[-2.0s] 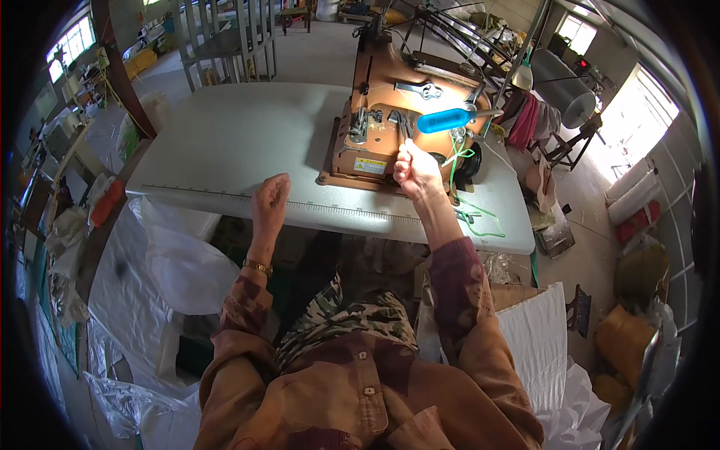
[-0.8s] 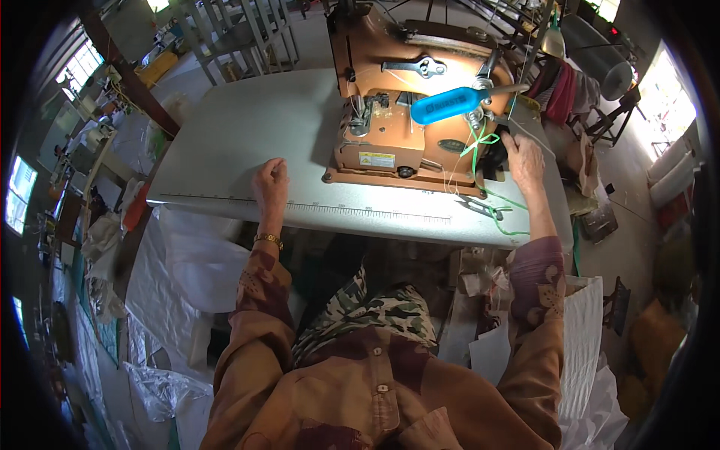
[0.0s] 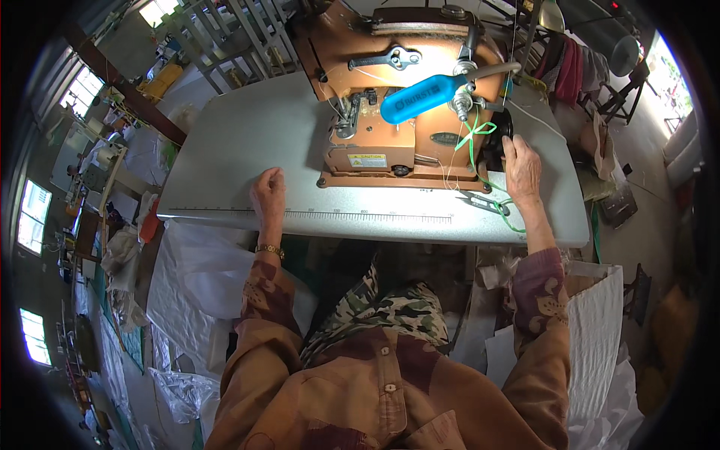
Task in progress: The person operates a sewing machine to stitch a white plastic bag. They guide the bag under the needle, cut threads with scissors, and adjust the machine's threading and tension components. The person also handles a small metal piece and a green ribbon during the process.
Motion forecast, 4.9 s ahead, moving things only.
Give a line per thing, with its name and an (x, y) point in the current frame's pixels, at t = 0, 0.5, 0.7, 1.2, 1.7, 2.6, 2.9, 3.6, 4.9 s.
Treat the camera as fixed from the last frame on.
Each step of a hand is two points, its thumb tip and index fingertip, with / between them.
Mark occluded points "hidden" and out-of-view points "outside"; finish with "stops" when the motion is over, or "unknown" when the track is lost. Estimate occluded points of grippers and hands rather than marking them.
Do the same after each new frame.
white sewing thread: (333, 99) (333, 99) (333, 99) (333, 99) (333, 99) (318, 138) (324, 132) (367, 182) (322, 133)
left hand: (281, 171)/(280, 170) (280, 172)/(279, 171) (281, 171)/(277, 171) (280, 171)/(278, 170) (301, 119)/(301, 113) (332, 165)/(338, 169) (341, 187)/(343, 194) (406, 240)/(410, 231) (344, 252)/(339, 263)
right hand: (506, 136)/(511, 149) (504, 116)/(509, 115) (505, 134)/(511, 146) (499, 114)/(506, 117) (504, 123)/(507, 136) (447, 174)/(445, 177) (335, 148)/(330, 152) (418, 237)/(416, 241) (445, 205)/(448, 203)

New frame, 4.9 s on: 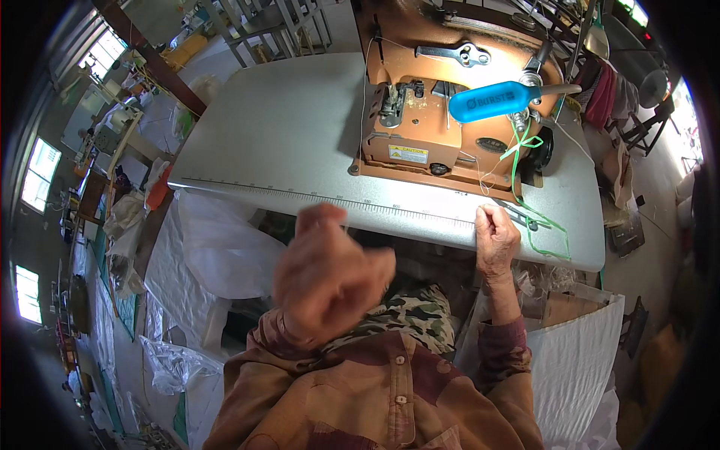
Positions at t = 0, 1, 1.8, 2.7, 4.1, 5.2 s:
white sewing thread: (363, 118) (372, 149) (369, 164) (387, 192) (383, 118) (380, 105)
left hand: (394, 253)/(391, 265) (404, 217)/(410, 206) (398, 217)/(389, 214) (367, 199)/(368, 203) (339, 147)/(337, 147) (330, 156)/(328, 155)
right hand: (478, 212)/(481, 210) (421, 200)/(414, 204) (402, 224)/(408, 219) (424, 223)/(423, 223) (402, 123)/(406, 115) (402, 122)/(405, 117)

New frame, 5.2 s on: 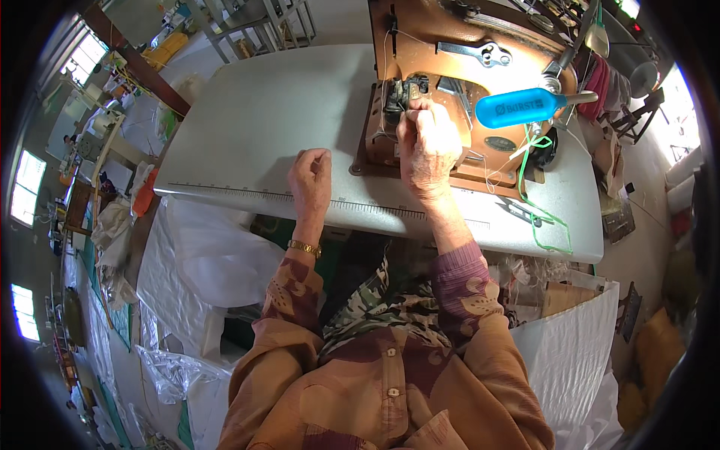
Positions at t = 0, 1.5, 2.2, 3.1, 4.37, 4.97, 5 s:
white sewing thread: (385, 101) (392, 102) (393, 101) (399, 98) (404, 98) (401, 103) (400, 103)
right hand: (406, 119)/(411, 113) (411, 105)/(417, 102) (407, 108)/(415, 108) (408, 107)/(414, 105) (412, 104)/(423, 103) (420, 110)/(423, 108) (419, 111)/(421, 109)

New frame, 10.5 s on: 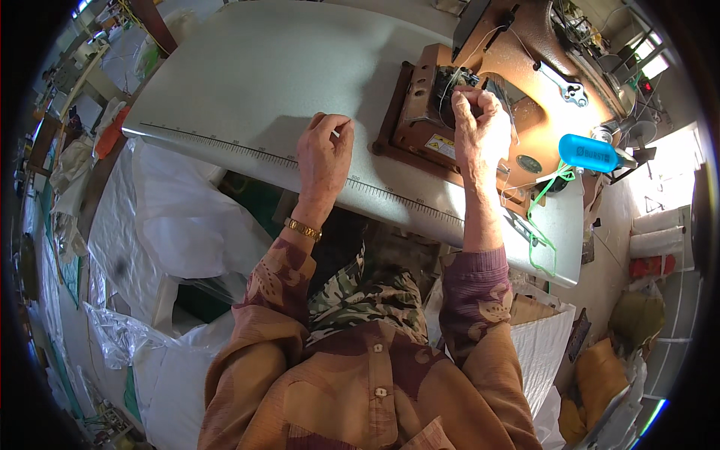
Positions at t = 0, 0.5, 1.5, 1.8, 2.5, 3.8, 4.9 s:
white sewing thread: (447, 88) (449, 91) (453, 85) (452, 85) (444, 84) (393, 107) hidden
left hand: (351, 124)/(347, 123) (353, 123)/(349, 123) (445, 87)/(448, 82) (447, 86)/(443, 86) (427, 71)/(422, 70) (321, 137)/(318, 134) (318, 289)/(319, 279)
right hand: (461, 97)/(464, 102) (463, 95)/(467, 94) (455, 92)/(464, 94) (455, 92)/(463, 94) (458, 94)/(459, 86) (461, 80)/(466, 80) (497, 264)/(502, 245)

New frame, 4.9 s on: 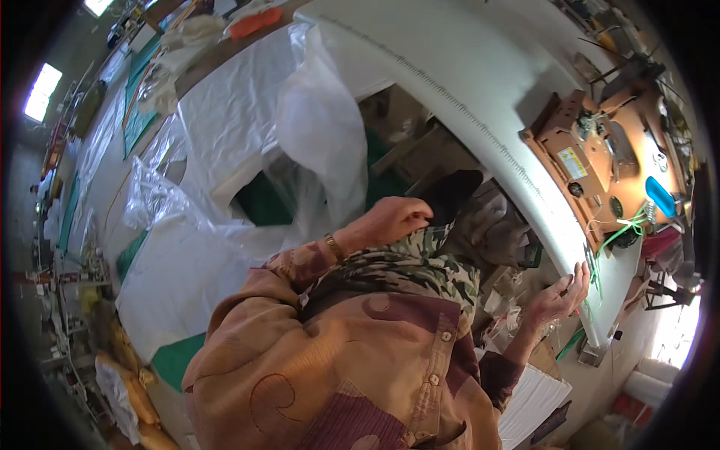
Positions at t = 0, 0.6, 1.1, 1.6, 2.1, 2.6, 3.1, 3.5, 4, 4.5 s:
white plastic bag: (321, 129) (321, 129) (324, 141) (380, 179) (377, 198) (381, 178) (387, 135) (474, 145) (513, 171) (475, 185)
left hand: (425, 223)/(429, 216) (299, 135)/(257, 121) (351, 145)/(348, 147) (446, 279)/(453, 272) (281, 86)/(278, 79) (314, 56)/(309, 48) outside (534, 15)/(511, 18) (603, 76)/(577, 58) (535, 117)/(516, 112)
right hand: (568, 272)/(577, 258) (538, 195)/(538, 188) (507, 181)/(512, 171) (424, 171)/(437, 166) (436, 258)/(446, 261) (469, 320)/(469, 311) (504, 305)/(509, 289) (496, 249)/(560, 201) (475, 278)/(470, 252) (554, 238)/(541, 207)

